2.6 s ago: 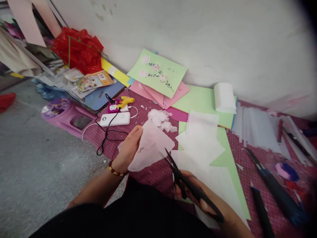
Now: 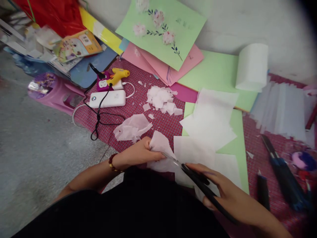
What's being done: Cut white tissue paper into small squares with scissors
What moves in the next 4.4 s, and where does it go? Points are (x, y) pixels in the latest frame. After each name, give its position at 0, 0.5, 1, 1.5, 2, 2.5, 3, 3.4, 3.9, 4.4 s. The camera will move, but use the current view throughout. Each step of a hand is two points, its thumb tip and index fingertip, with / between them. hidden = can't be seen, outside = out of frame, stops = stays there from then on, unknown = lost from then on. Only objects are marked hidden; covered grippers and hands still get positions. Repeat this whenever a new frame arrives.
black-handled scissors: (199, 183) (198, 177) (195, 173) (192, 169) (190, 163) (207, 167) (198, 178) (197, 175) (194, 176) (192, 174)
white tissue paper sheet: (162, 152) (163, 152) (164, 154) (164, 157) (163, 155) (151, 144) (156, 144) (157, 142) (155, 145) (160, 149)
left hand: (165, 158)/(165, 158) (165, 158)/(166, 157) (162, 147)/(163, 151) (164, 151)/(168, 151) (163, 151)/(167, 149) (142, 146)/(150, 140) (151, 148)/(151, 142) (151, 148)/(153, 140) (157, 152)/(158, 148) (163, 161)/(166, 157)
right hand: (198, 199)/(185, 166) (195, 190)/(185, 167) (193, 188)/(183, 159) (190, 182)/(180, 155) (187, 172)/(178, 153) (210, 188)/(193, 153) (198, 198)/(182, 162) (193, 186)/(182, 162) (195, 193)/(181, 164) (191, 191)/(180, 163)

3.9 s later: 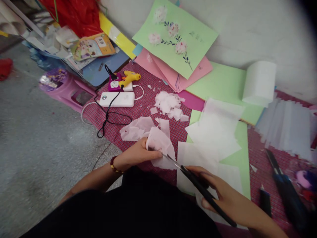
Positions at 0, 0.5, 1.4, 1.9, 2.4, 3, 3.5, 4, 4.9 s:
black-handled scissors: (198, 184) (196, 182) (194, 180) (191, 169) (203, 181) (196, 182) (190, 180) (189, 180) (189, 176)
white tissue paper sheet: (161, 148) (166, 152) (168, 158) (168, 154) (156, 141) (162, 140) (158, 140) (162, 152) (163, 154)
left hand: (163, 156)/(164, 152) (168, 165)/(171, 161) (168, 160)/(158, 166) (168, 167)/(169, 164) (152, 137)/(159, 138) (158, 145)/(161, 139) (156, 146)/(159, 138) (164, 159)/(166, 158) (165, 156)/(166, 156)
right hand: (198, 200)/(185, 170) (194, 198)/(184, 169) (191, 194)/(180, 167) (187, 175)/(178, 160) (205, 201)/(188, 168) (193, 198)/(182, 167) (187, 194)/(178, 169) (185, 194)/(178, 166) (187, 190)/(179, 166)

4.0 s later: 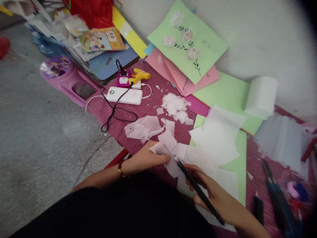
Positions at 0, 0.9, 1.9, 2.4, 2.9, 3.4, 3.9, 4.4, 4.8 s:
black-handled scissors: (192, 181) (193, 177) hidden (232, 182) (219, 173) (206, 165) (195, 147) (191, 134) (186, 134)
white tissue paper sheet: (167, 152) (169, 154) (184, 129) (188, 112) (195, 126) (175, 124) (167, 117) (165, 108) (160, 99)
left hand: (169, 159)/(171, 158) (171, 156)/(172, 156) (187, 134)/(184, 131) (184, 111)/(188, 107) (200, 127)/(202, 118) (180, 127)/(189, 111) (172, 120)/(182, 103) (167, 108)/(162, 110) (161, 96)/(158, 98)

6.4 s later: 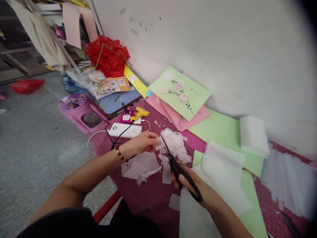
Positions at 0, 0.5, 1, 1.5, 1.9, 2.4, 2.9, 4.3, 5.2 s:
black-handled scissors: (179, 172) (180, 167) (224, 195) (210, 199) (192, 185) (190, 182) (191, 176) (193, 173) (190, 177)
left hand: (162, 144)/(157, 143) (162, 140)/(160, 140) (181, 151)/(188, 147) (186, 136)/(178, 137) (174, 147)/(171, 145) (175, 145)/(169, 143) (166, 142)/(165, 147) (172, 149)/(172, 144) (173, 146)/(175, 136)
right hand: (178, 175)/(170, 165) (181, 173)/(171, 166) (238, 206)/(206, 186) (216, 213)/(194, 187) (195, 194)/(180, 175) (190, 185)/(179, 172) (188, 178)/(187, 180) (192, 177)/(184, 176) (190, 180)/(180, 173)

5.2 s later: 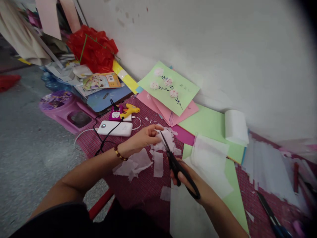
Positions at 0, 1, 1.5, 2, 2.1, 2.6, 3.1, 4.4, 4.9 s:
black-handled scissors: (178, 169) (188, 170) (184, 177) (188, 172) (186, 172) (182, 169) (185, 168) (184, 173) (180, 169)
white tissue strip: (158, 165) (168, 167) (163, 176) (158, 185) stops
left hand: (162, 141)/(164, 131) (165, 161)/(166, 163) (161, 138)/(155, 138) (159, 130)/(153, 130) (162, 133)/(156, 134) (167, 138)/(161, 138) (159, 136)/(154, 137) (160, 134)/(157, 135) (162, 140)/(159, 142)
right hand: (177, 172)/(170, 166) (190, 175)/(181, 177) (186, 186)/(173, 169) (187, 178)/(178, 162) (184, 180)/(175, 163) (180, 174)/(173, 163) (185, 174)/(175, 165) (184, 180)/(176, 176) (175, 173)/(171, 162)

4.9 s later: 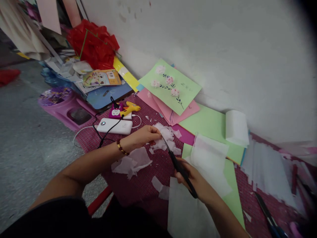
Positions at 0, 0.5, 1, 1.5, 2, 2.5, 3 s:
black-handled scissors: (179, 168) (184, 164) (205, 177) (225, 225) outside outside (206, 210)
left hand: (162, 139)/(159, 141) (159, 140)/(169, 129) (158, 133)/(164, 125) (159, 177)/(158, 181) (169, 194)/(161, 194) (166, 143)/(165, 141) (155, 151)/(153, 151)
right hand: (175, 173)/(170, 161) (194, 166)/(175, 161) (218, 182)/(190, 171) outside/(202, 210) outside/(222, 220) outside/(237, 225) (203, 232)/(210, 200)

